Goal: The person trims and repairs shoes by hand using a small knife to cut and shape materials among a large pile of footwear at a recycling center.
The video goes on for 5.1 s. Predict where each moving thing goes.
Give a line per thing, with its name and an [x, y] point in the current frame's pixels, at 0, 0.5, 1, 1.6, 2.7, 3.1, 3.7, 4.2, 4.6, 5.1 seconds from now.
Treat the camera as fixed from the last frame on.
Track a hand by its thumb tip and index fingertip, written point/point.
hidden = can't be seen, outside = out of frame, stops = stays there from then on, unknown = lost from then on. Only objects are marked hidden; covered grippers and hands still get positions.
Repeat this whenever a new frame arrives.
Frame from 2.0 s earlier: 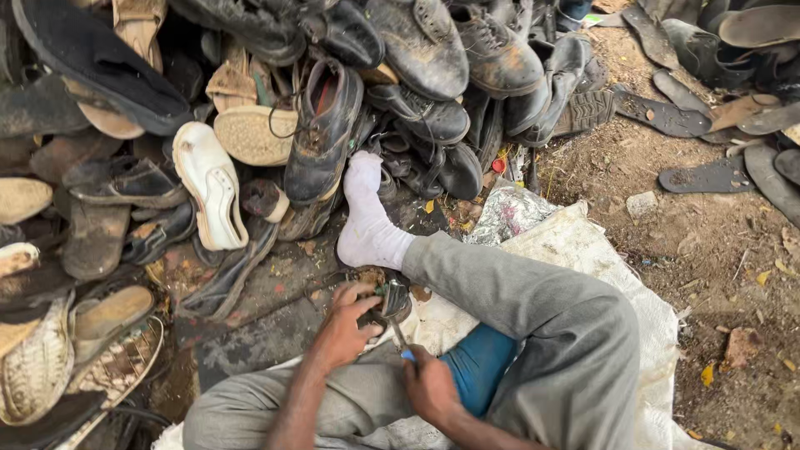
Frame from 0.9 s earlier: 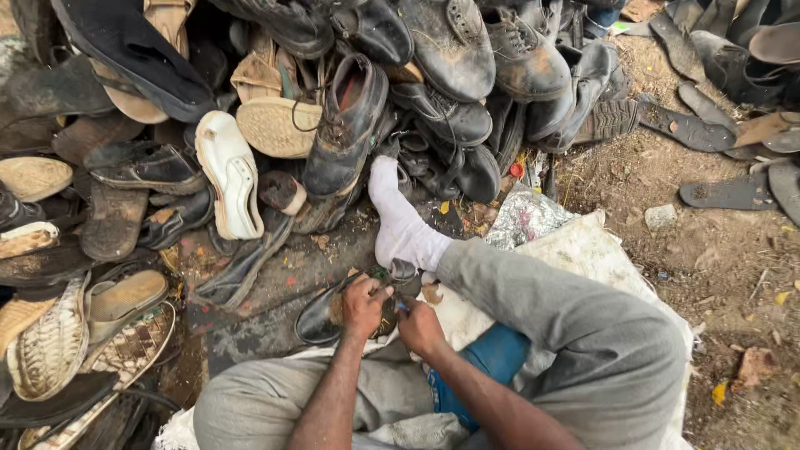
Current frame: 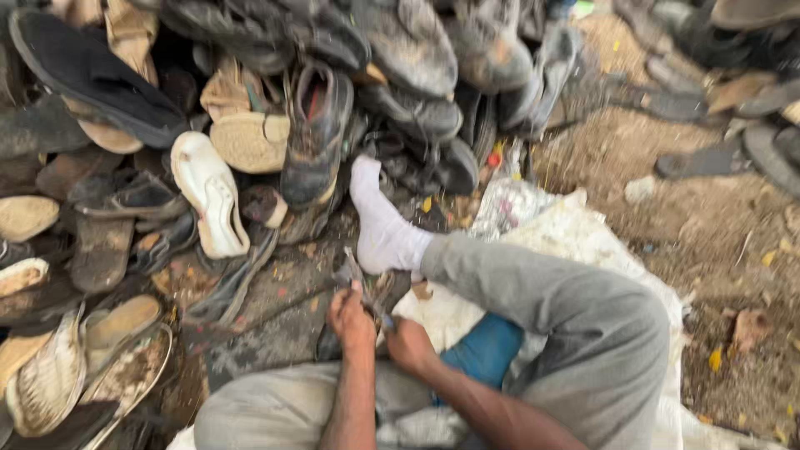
small blue-handled knife: [382, 319] [390, 335] [394, 311] [385, 328] [395, 375] [401, 321] [412, 348] [420, 334] [434, 341] [418, 345]
worn black shoe (upper): [350, 306] [345, 306] [358, 305] [359, 312] [367, 299] [359, 287] [362, 294] [371, 291] [358, 298] [352, 302]
left hand: [358, 284]/[360, 297] [367, 294]/[354, 289] [376, 285]/[362, 289] [366, 287]/[357, 300] [392, 323]/[354, 297] [388, 283]/[336, 281] [378, 285]/[369, 293] [370, 289]/[369, 300] [352, 299]/[353, 296] [365, 281]/[347, 277]
right hand: [388, 332]/[389, 324] [394, 347]/[395, 341] [397, 322]/[401, 318] [394, 353]/[395, 344] [399, 389]/[399, 379] [407, 330]/[408, 323] [417, 360]/[419, 357] [422, 350]/[423, 342] [433, 356]/[435, 343] [425, 362]/[418, 337]

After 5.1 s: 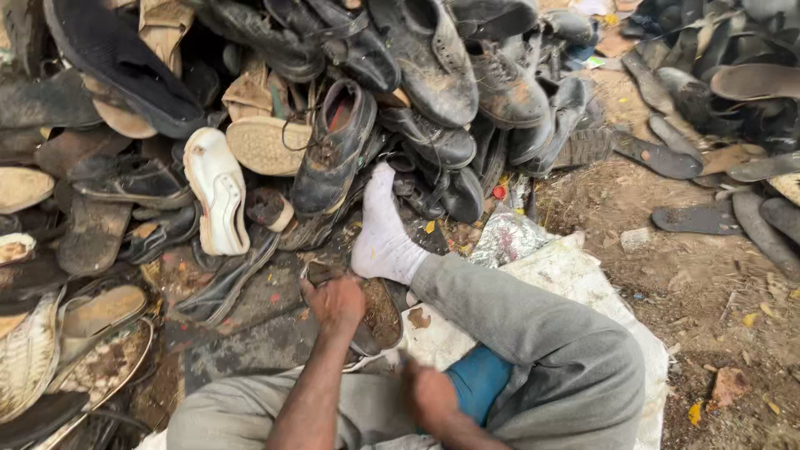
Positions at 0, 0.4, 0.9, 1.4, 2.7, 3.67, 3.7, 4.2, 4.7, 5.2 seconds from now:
small blue-handled knife: [404, 357] hidden hidden hidden [425, 330] [426, 302] [428, 302] [433, 303] [419, 306] [419, 307]
worn black shoe (upper): [344, 306] [339, 314] [339, 323] [338, 332] [266, 311] [740, 258] stops
dirty brown shoe sole: [380, 312] [380, 312] [380, 312] [380, 312] [380, 312] [363, 306] [355, 312] [56, 226] [283, 307] hidden
left hand: [361, 287]/[342, 281] [339, 291]/[330, 288] [335, 295]/[332, 306] [335, 307]/[332, 319] [245, 293]/[246, 309] [354, 314]/[356, 323] [341, 318]/[345, 328] [85, 265]/[65, 259] [252, 323]/[250, 331] [196, 263]/[159, 255]
right hand: [409, 375]/[404, 350] [359, 295]/[361, 292] [378, 317]/[373, 306] [380, 332]/[371, 317] [441, 356]/[433, 341] [435, 330]/[432, 306] [437, 330]/[434, 307] [444, 331]/[444, 310] [431, 335]/[429, 312] [431, 333]/[431, 310]

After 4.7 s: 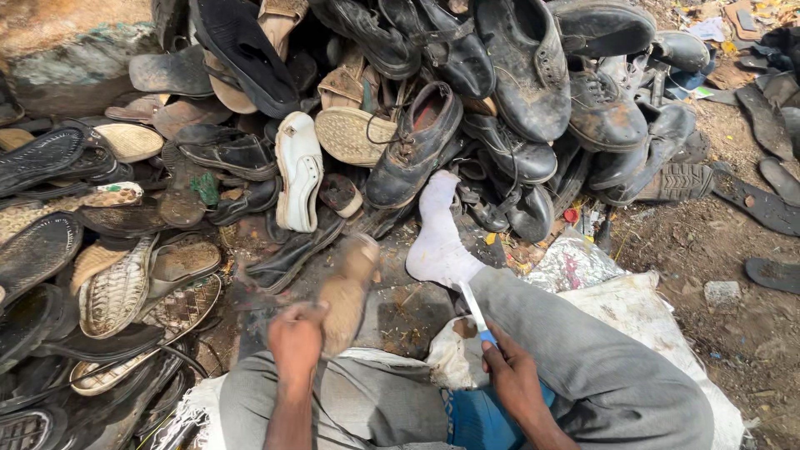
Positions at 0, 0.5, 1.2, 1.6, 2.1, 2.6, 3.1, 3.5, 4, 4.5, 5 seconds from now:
small blue-handled knife: [478, 318] [478, 319] [474, 334] [465, 344] [469, 346] [462, 354] [421, 314] [419, 333] [418, 337] [419, 358] [441, 348]
dusty black leather shoe (upper): [295, 255] [295, 255] [405, 311] [425, 314] [438, 321] [415, 317] [411, 299] [415, 305] [419, 300] [430, 303] [456, 303]
left hand: [319, 305]/[316, 312] [278, 241]/[248, 229] [381, 317]/[382, 319] [421, 315]/[421, 322] [415, 334]/[416, 338] [415, 304]/[413, 300] [398, 319]/[401, 318] [404, 315]/[398, 317] [406, 311]/[403, 310] [424, 312]/[424, 311] [440, 308]/[441, 306]
right hand: [487, 349]/[487, 326] [487, 347]/[489, 324] [480, 364]/[482, 338] [475, 377]/[476, 346] [475, 379]/[478, 349] [471, 372]/[472, 346] [431, 331]/[420, 305] [439, 365]/[430, 329] [426, 354]/[421, 339] [424, 369]/[422, 355] [442, 362]/[443, 347]

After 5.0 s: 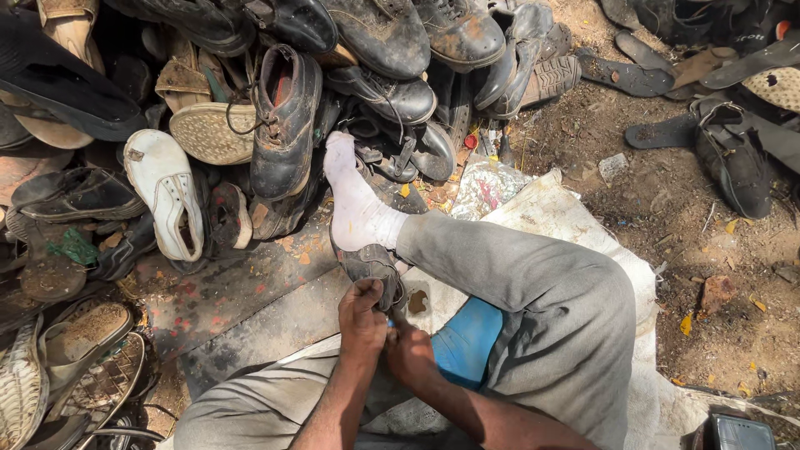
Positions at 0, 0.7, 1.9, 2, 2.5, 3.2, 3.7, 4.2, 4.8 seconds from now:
small blue-handled knife: [390, 325] [398, 290] [661, 149] [706, 125] [420, 306] [385, 310] [380, 306] [384, 299] [369, 311]
dusty black leather shoe (upper): [372, 281] [374, 300] [375, 281] [376, 283] [322, 288] [315, 279] [321, 278] [340, 301] [330, 297]
grey insole: hidden [386, 336] [719, 33] [726, 18] stops
left hand: [374, 288]/[375, 285] [363, 339]/[364, 335] [382, 318]/[388, 314] [394, 317]/[395, 316] [382, 279]/[376, 274] [365, 274]/[362, 268] [360, 265]/[356, 257] [368, 293]/[363, 286] [356, 274]/[341, 288]
right hand: [395, 338]/[392, 323] [404, 315]/[408, 298] [673, 136]/[660, 150] [658, 151]/[637, 164] [430, 310]/[420, 311] [392, 332]/[390, 323] [386, 319]/[385, 305] [390, 307]/[386, 293] [379, 323]/[373, 309]

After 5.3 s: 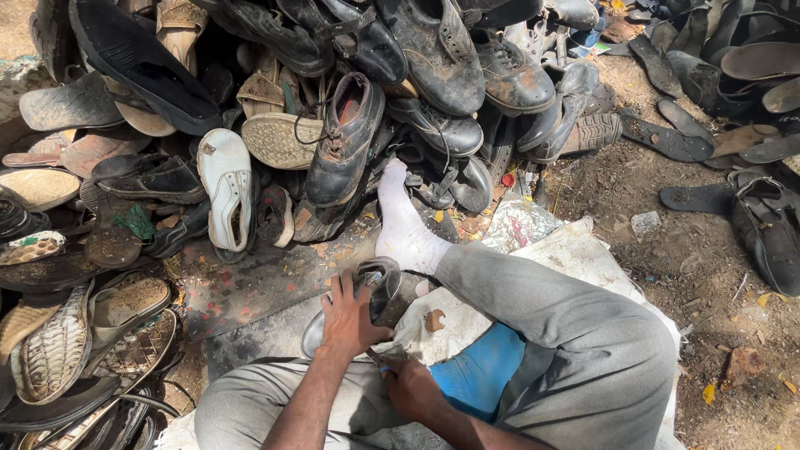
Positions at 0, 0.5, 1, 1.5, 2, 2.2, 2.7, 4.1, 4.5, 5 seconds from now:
small blue-handled knife: [379, 363] [407, 332] [406, 308] [411, 341] [399, 349] [401, 377] [388, 377] [384, 336] [383, 332] [396, 331]
dusty black leather shoe (upper): [356, 304] [373, 285] [377, 293] [371, 297] [359, 305] [357, 309] [370, 304] [318, 320] [322, 321] [301, 378]
left hand: [388, 322]/[367, 289] [399, 293]/[365, 280] [377, 270]/[366, 272] [351, 266]/[353, 282] [337, 274]/[344, 272] [334, 275]/[332, 272] [374, 300]/[361, 272] [332, 298]/[327, 293] [325, 301]/[323, 311] [270, 366]/[277, 364]
right hand: [386, 373]/[385, 369] [411, 340]/[414, 329] [414, 321]/[413, 310] [419, 345]/[418, 336] [407, 369]/[407, 368] [407, 397]/[411, 378] [410, 413]/[401, 377] [394, 342]/[388, 337] [398, 348]/[407, 356] [411, 377]/[406, 373]

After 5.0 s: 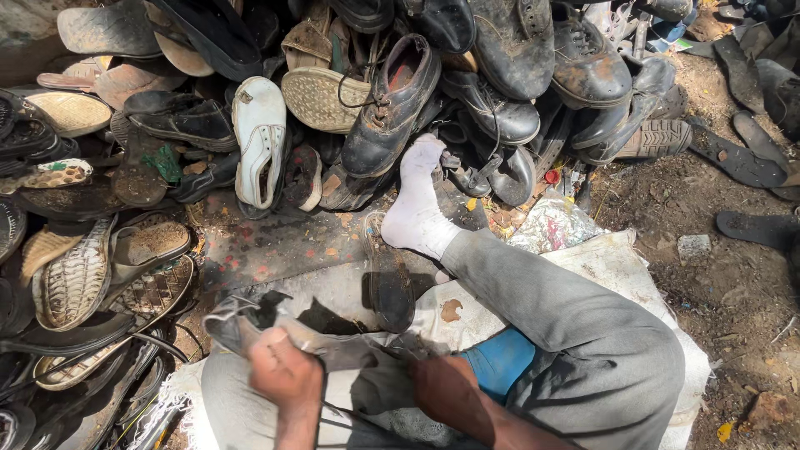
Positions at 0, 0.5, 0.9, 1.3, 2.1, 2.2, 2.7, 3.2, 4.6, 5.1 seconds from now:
small blue-handled knife: [408, 317] [424, 319] [438, 294] [448, 299] [430, 303] [430, 302] [422, 326] hidden hidden [420, 342]
dusty black leather shoe (upper): [312, 350] outside hidden hidden hidden hidden hidden hidden hidden hidden
dark shoe sole: [390, 281] [390, 281] [393, 285] outside hidden hidden hidden hidden hidden hidden
white shoe: [259, 141] [259, 141] [259, 141] [259, 141] [298, 237] [323, 292] [363, 268] [372, 278] [384, 271] [419, 287]
left hand: [284, 333]/[290, 332] [634, 338]/[629, 279] [382, 287]/[381, 294] outside/[17, 239] [289, 268]/[282, 267] [316, 297]/[315, 294] [351, 286]/[350, 281] [368, 304]/[366, 304] [383, 298]/[377, 292] [418, 299]/[418, 295]
right hand: [417, 366]/[411, 361] [439, 340]/[437, 314] [449, 318]/[450, 300] [455, 326]/[456, 309] [441, 326]/[440, 309] [437, 329]/[436, 309] [429, 347]/[430, 321] [386, 308]/[384, 296] [385, 316]/[382, 309] [416, 357]/[419, 354]

